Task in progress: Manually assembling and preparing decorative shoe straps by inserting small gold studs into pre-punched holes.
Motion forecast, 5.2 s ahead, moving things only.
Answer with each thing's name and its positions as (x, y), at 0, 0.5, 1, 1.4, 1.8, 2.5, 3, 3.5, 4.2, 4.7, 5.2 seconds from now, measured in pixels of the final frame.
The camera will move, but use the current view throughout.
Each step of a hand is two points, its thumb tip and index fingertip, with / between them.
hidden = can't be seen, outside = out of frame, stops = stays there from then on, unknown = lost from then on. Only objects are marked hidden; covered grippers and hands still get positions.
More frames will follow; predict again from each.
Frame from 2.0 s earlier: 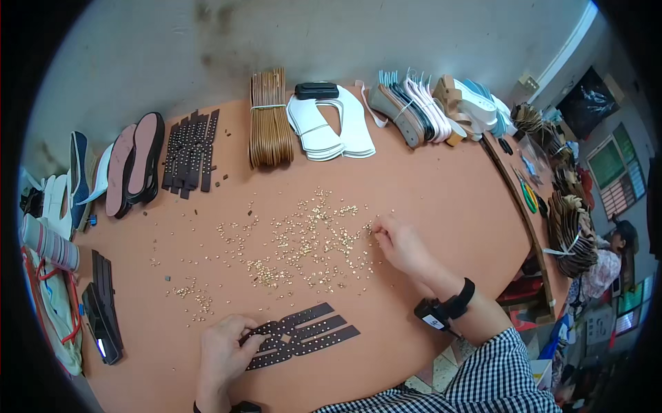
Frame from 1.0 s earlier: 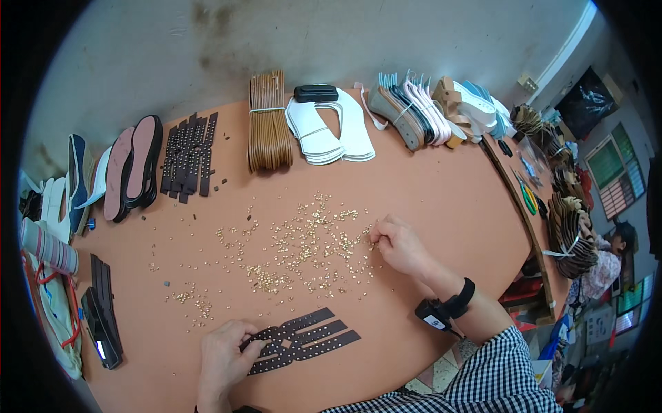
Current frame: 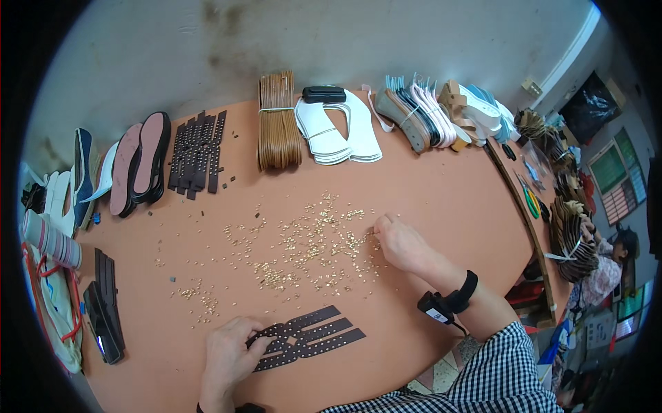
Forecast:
right hand: (383, 234)/(381, 231) (379, 230)/(382, 230) (385, 227)/(390, 225) (349, 323)/(349, 317) (341, 330)/(339, 324) (341, 332)/(338, 323) (334, 329)/(335, 322) (326, 330)/(325, 321) (384, 221)/(380, 217) (391, 251)/(377, 244) (383, 241)/(369, 235)

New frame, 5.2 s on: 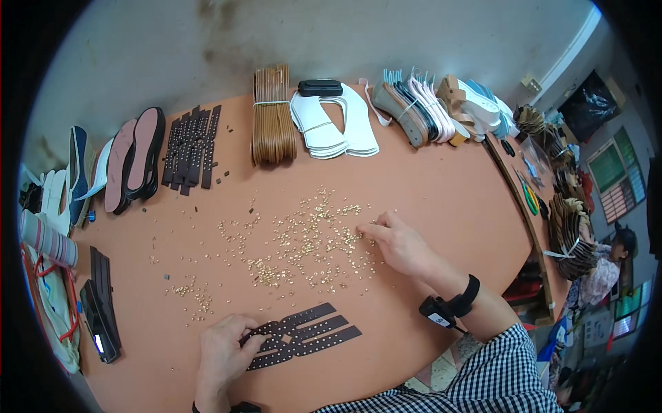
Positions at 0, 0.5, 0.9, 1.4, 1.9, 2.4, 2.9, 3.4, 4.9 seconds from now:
right hand: (379, 237)/(364, 231) (396, 253)/(386, 251) (388, 251)/(378, 247) (386, 249)/(374, 244) (390, 240)/(386, 238) (390, 238)/(386, 234) (395, 239)/(389, 234) (393, 217)/(389, 213) (383, 219)/(382, 217)

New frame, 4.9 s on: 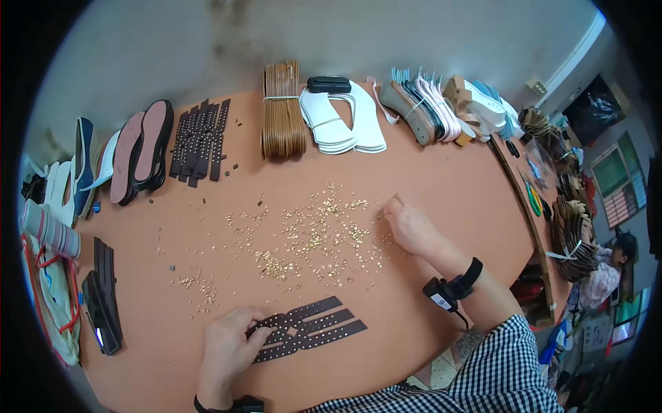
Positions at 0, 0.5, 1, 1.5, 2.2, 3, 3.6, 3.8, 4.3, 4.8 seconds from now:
left hand: (266, 331)/(259, 322) (268, 328)/(262, 316) (271, 330)/(268, 320) (273, 328)/(268, 315) (272, 330)/(266, 320) (259, 329)/(256, 319) (253, 326)/(248, 314) (257, 327)/(252, 315) (266, 328)/(262, 316) (271, 326)/(267, 314)
right hand: (390, 215)/(389, 213) (395, 210)/(398, 206) (339, 323)/(339, 316) (336, 324)/(336, 317) (324, 323)/(327, 312) (378, 314)/(378, 307) (396, 280)/(395, 275) (396, 279)/(397, 274) (401, 283)/(402, 277) (329, 321)/(329, 315)

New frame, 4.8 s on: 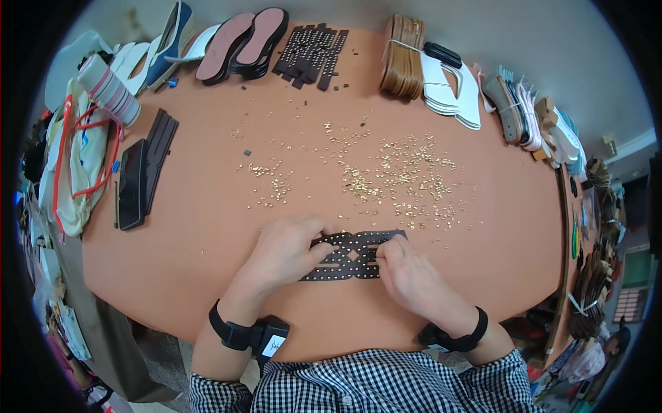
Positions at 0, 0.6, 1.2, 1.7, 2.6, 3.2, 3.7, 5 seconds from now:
left hand: (325, 247)/(325, 234) (329, 247)/(328, 233) (331, 247)/(329, 234) (332, 247)/(331, 235) (331, 249)/(328, 236) (323, 252)/(322, 241) (316, 253)/(314, 241) (325, 250)/(324, 238)
right hand: (384, 261)/(386, 255) (385, 261)/(386, 254) (387, 263)/(386, 257) (387, 263)/(388, 258) (382, 259)/(385, 252) (414, 253)/(414, 248) (447, 231)/(448, 227) (430, 216)/(431, 219)

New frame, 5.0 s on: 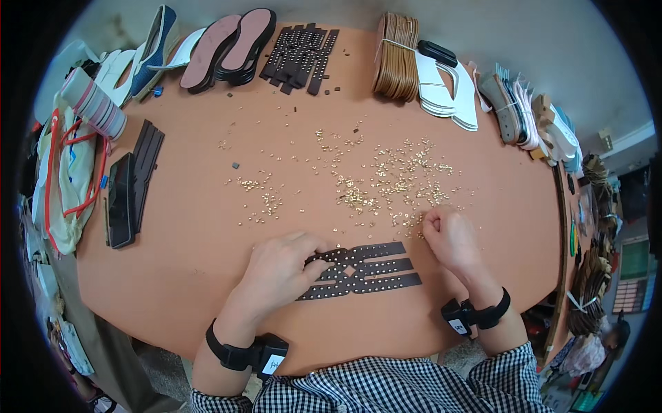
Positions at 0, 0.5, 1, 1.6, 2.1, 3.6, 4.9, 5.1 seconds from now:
right hand: (427, 222)/(428, 225) (428, 219)/(429, 221) (429, 222)/(431, 218) (376, 279)/(377, 271) (377, 274)/(378, 268) (381, 276)/(379, 266) (381, 276)/(383, 270) (414, 258)/(417, 254)

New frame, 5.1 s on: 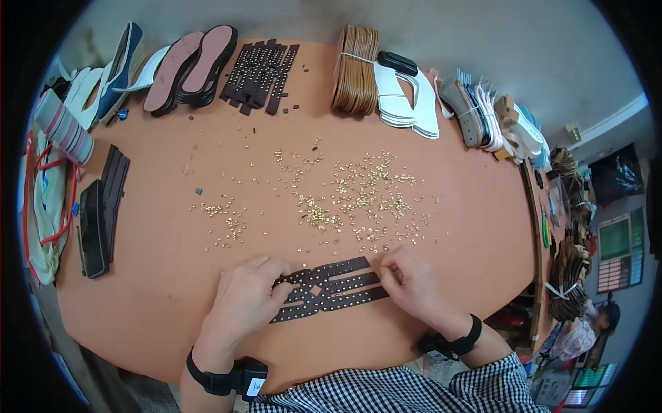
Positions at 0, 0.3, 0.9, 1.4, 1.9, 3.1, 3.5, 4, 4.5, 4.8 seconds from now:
right hand: (382, 271)/(384, 267) (381, 244)/(383, 238) (387, 241)/(385, 233) (386, 243)/(386, 239) (383, 242)/(381, 236) (383, 241)/(383, 236) (384, 243)/(382, 235) (387, 241)/(387, 234) (360, 282)/(361, 276) (347, 296)/(346, 288)

